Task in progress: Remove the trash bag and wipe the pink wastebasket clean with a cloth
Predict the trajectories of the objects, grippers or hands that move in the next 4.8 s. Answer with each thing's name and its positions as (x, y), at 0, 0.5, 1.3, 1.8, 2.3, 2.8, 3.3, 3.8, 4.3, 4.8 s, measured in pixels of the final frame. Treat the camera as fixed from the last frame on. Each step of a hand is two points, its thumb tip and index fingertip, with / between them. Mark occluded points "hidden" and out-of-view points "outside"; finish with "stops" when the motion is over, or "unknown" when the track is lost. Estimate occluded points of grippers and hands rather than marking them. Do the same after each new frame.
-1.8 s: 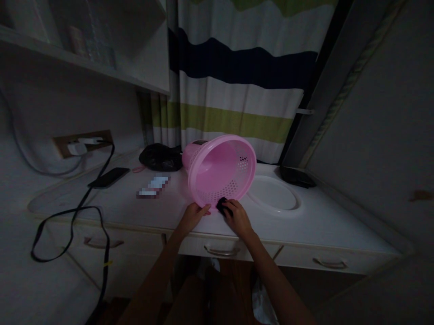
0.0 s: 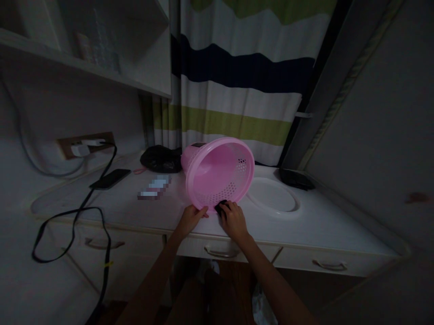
black cleaning cloth: (220, 206) (220, 205) (222, 206) (242, 189) (222, 208) (225, 209) (226, 208) (213, 213) (230, 206) (212, 213)
left hand: (208, 207)/(208, 212) (207, 207)/(207, 214) (206, 207)/(206, 217) (206, 207)/(206, 217) (205, 207)/(204, 218) (204, 204)/(202, 209) (207, 208)/(207, 212) (206, 206)/(205, 209) (202, 204)/(202, 205) (201, 202)/(202, 204)
right hand: (224, 212)/(220, 205) (223, 211)/(219, 205) (226, 213)/(222, 205) (245, 196)/(238, 190) (227, 215)/(222, 206) (230, 215)/(224, 206) (231, 213)/(225, 205) (219, 218)/(213, 208) (234, 211)/(228, 206) (216, 216)/(211, 211)

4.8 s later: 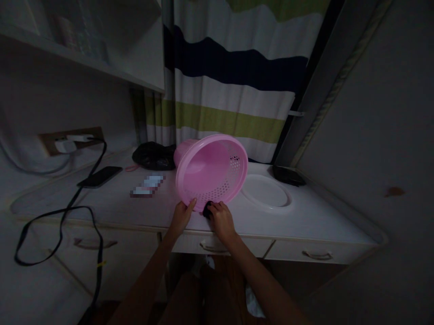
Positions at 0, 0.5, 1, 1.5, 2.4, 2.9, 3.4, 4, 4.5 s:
black cleaning cloth: (207, 209) (229, 198) (222, 205) (219, 206) (223, 206) (235, 194) (219, 207) (225, 204) (235, 197)
left hand: (197, 199)/(198, 202) (197, 199)/(196, 207) (193, 198)/(192, 208) (192, 199)/(191, 210) (192, 200)/(191, 209) (192, 201)/(192, 202) (201, 204)/(201, 208) (194, 201)/(196, 205) (192, 201)/(192, 207)
right hand: (212, 212)/(207, 208) (233, 203)/(227, 199) (227, 208)/(221, 203) (225, 211)/(219, 205) (228, 211)/(221, 204) (239, 201)/(231, 195) (224, 212)/(217, 205) (230, 208)/(223, 202) (239, 202)/(232, 198)

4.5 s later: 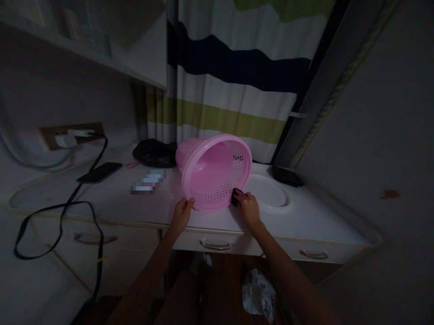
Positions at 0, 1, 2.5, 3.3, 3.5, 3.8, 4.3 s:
black cleaning cloth: (235, 196) (236, 195) (237, 192) (228, 203) (226, 203) (219, 206) (242, 193)
left hand: (194, 199)/(193, 205) (190, 198)/(190, 206) (189, 198)/(187, 208) (193, 198)/(193, 204) (202, 201)/(204, 202) (202, 202)/(203, 204) (196, 200)/(198, 201)
right hand: (239, 201)/(232, 197) (239, 201)/(233, 194) (243, 199)/(235, 190) (233, 206)/(225, 199) (231, 206)/(223, 199) (225, 210)/(216, 202) (246, 199)/(238, 192)

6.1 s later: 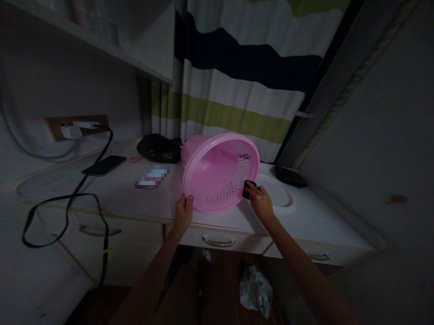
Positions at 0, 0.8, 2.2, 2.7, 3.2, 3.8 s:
black cleaning cloth: (248, 189) (252, 181) (244, 196) (255, 158) (242, 198) (225, 209)
left hand: (191, 195)/(192, 202) (192, 195)/(192, 203) (192, 195)/(193, 202) (190, 195)/(191, 201) (193, 195)/(195, 198) (201, 196)/(202, 197)
right hand: (251, 195)/(243, 189) (255, 187)/(248, 180) (249, 201)/(241, 194) (256, 163)/(249, 161) (246, 204)/(238, 198) (230, 211)/(223, 205)

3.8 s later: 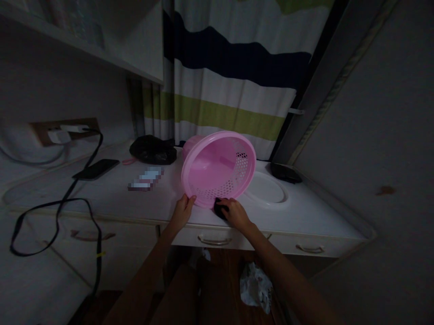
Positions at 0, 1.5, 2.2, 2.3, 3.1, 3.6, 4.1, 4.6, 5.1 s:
pink plastic wastebasket: (218, 168) (219, 170) (221, 171) (221, 171) (218, 172) (218, 172) (219, 173) (217, 173) (212, 178)
black cleaning cloth: (219, 208) (230, 207) (252, 191) (249, 193) (246, 195) (223, 214) (234, 205) (248, 191) (213, 219)
left hand: (194, 196)/(196, 198) (188, 196)/(190, 203) (194, 197)/(194, 193) (195, 197)/(195, 193) (189, 196)/(190, 190) (200, 199)/(199, 195) (199, 201)/(196, 207) (193, 200)/(190, 209) (183, 198)/(181, 211)
right hand: (224, 210)/(217, 204) (235, 209)/(227, 202) (254, 197)/(246, 190) (252, 200)/(243, 193) (248, 202)/(242, 194) (229, 216)/(221, 206) (239, 211)/(232, 201) (251, 198)/(243, 189) (219, 217)/(208, 211)

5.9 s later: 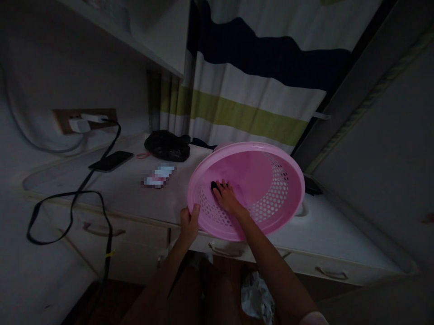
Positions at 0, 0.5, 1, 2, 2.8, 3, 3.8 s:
pink plastic wastebasket: (245, 190) (245, 191) (243, 191) (252, 194) stops
black cleaning cloth: (214, 187) (238, 185) (233, 200) (238, 198) (225, 186) (226, 193) (224, 184)
left hand: (198, 204)/(196, 218) (198, 205)/(195, 221) (197, 203)/(197, 216) (207, 197)/(206, 205) (214, 211)/(208, 221) (212, 211)/(205, 222) (200, 205)/(199, 217)
right hand: (214, 190)/(216, 182) (235, 190)/(234, 188) (236, 203)/(231, 201) (239, 204)/(235, 201) (226, 189)/(223, 184) (228, 197)/(224, 191) (225, 187)/(223, 183)

